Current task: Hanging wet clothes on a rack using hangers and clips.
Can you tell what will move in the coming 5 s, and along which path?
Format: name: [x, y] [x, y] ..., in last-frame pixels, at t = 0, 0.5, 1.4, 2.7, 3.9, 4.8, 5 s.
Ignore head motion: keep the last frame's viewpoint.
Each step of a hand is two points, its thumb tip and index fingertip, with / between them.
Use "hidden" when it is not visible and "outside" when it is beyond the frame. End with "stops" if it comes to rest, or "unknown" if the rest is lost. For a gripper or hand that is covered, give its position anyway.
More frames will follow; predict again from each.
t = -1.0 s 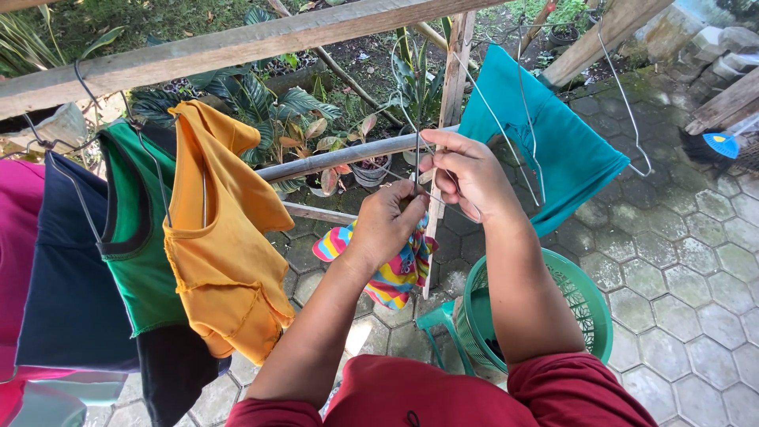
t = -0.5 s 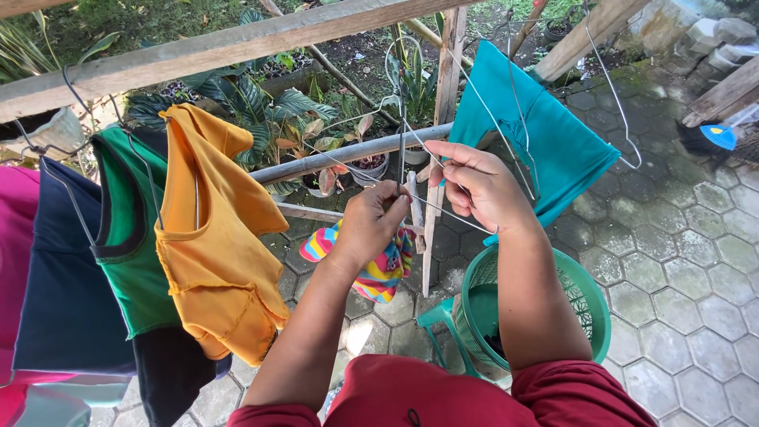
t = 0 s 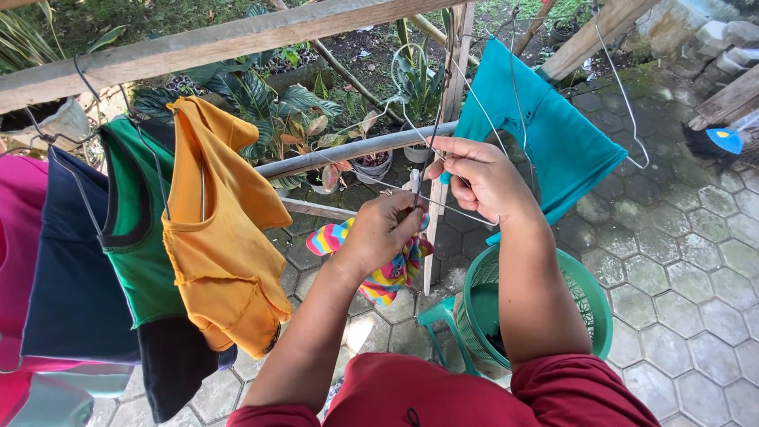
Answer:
multicolored striped garment: [379, 263] [378, 263] [367, 260] [378, 250] [367, 226] [352, 266] [351, 270]
silver wire hanger: [397, 164] [398, 170] [398, 163] [369, 157] [370, 153] [352, 170] [366, 178]
dark wire hanger: [436, 125] [397, 148] [387, 160] [405, 167] [463, 139] [459, 127] [459, 127]
left hand: [420, 215]/[423, 210] [403, 197]/[403, 196] [390, 215]/[392, 209] [381, 168]/[386, 170] [359, 135]/[363, 148] [361, 190]/[365, 190] [378, 218]/[379, 212]
right hand: [449, 163]/[431, 144] [452, 179]/[430, 156] [435, 162]/[419, 140] [394, 194]/[380, 165] [449, 128]/[430, 103] [348, 176]/[357, 114] [345, 151]/[360, 99]

